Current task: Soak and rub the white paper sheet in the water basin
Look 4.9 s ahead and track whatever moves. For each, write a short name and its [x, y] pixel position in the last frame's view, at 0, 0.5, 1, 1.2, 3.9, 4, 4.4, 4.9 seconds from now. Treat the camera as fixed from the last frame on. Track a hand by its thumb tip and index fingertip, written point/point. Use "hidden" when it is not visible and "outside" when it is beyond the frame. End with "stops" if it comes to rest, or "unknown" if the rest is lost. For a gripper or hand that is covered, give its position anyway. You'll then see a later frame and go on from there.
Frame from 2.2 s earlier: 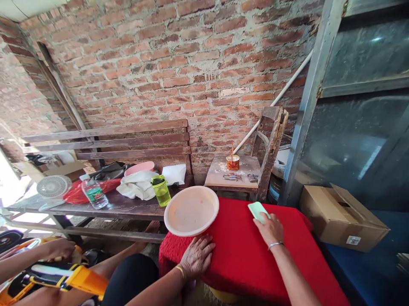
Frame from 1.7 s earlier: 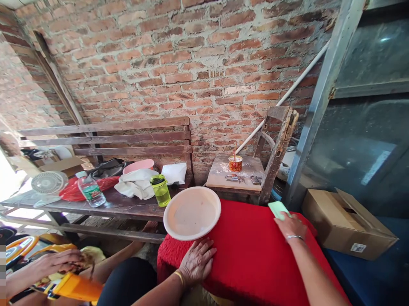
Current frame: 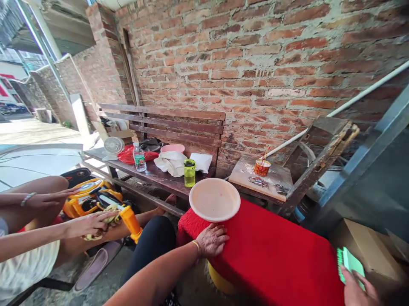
light green scrub brush: hidden [276, 244] [352, 297] [310, 273] hidden outside [281, 270] [295, 266]

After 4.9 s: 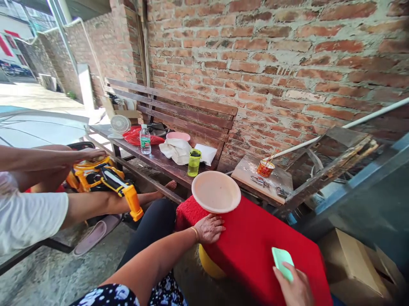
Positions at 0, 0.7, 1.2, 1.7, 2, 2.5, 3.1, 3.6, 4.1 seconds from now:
light green scrub brush: [284, 263] [261, 245] [246, 234] [324, 275] [248, 229] [313, 255] [272, 223] [269, 214] [301, 235]

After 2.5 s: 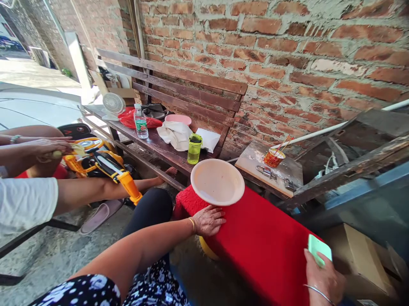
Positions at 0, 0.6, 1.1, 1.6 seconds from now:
light green scrub brush: [320, 252] [276, 215] [274, 206] [308, 230]
right hand: [308, 247]/[315, 250] [268, 214]/[274, 215] [269, 209]/[272, 206] [301, 229]/[305, 232]

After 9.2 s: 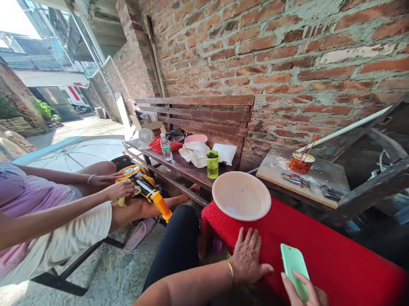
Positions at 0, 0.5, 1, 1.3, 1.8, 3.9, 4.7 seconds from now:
light green scrub brush: hidden hidden [346, 293] [354, 299] [361, 304] [356, 304] hidden
left hand: [268, 264]/[260, 237] [280, 278]/[272, 243] [290, 288]/[276, 247] outside/[287, 268] outside/[296, 272] outside [239, 261]/[249, 245]

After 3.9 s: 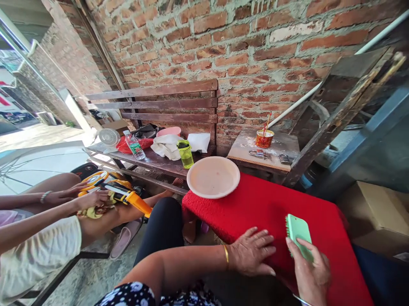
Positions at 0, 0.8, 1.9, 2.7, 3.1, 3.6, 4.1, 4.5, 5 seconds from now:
light green scrub brush: [299, 236] hidden [367, 298] [381, 301] [240, 230] [388, 297] [284, 229] [299, 230] [307, 226]
left hand: [274, 274]/[276, 249] [219, 232]/[226, 218] stops

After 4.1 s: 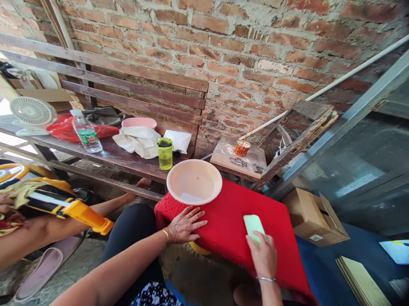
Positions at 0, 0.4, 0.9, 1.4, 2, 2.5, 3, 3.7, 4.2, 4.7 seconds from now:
light green scrub brush: [255, 229] [267, 228] [270, 224] [233, 208] [292, 229] [239, 202] [263, 206] [264, 195] hidden hidden
left hand: [198, 237]/[207, 222] [199, 238]/[207, 222] [199, 238]/[207, 222] [199, 238]/[207, 222] [200, 239]/[207, 222] [200, 239]/[207, 222] [205, 238]/[209, 219] [202, 234]/[209, 220] [202, 231]/[208, 219] [201, 226]/[207, 218]
right hand: [250, 237]/[253, 235] [259, 234]/[263, 233] [263, 228]/[267, 229] [230, 213]/[234, 211] [280, 225]/[286, 229] [236, 208]/[239, 205] [252, 205]/[256, 206] [260, 199]/[263, 199] unknown

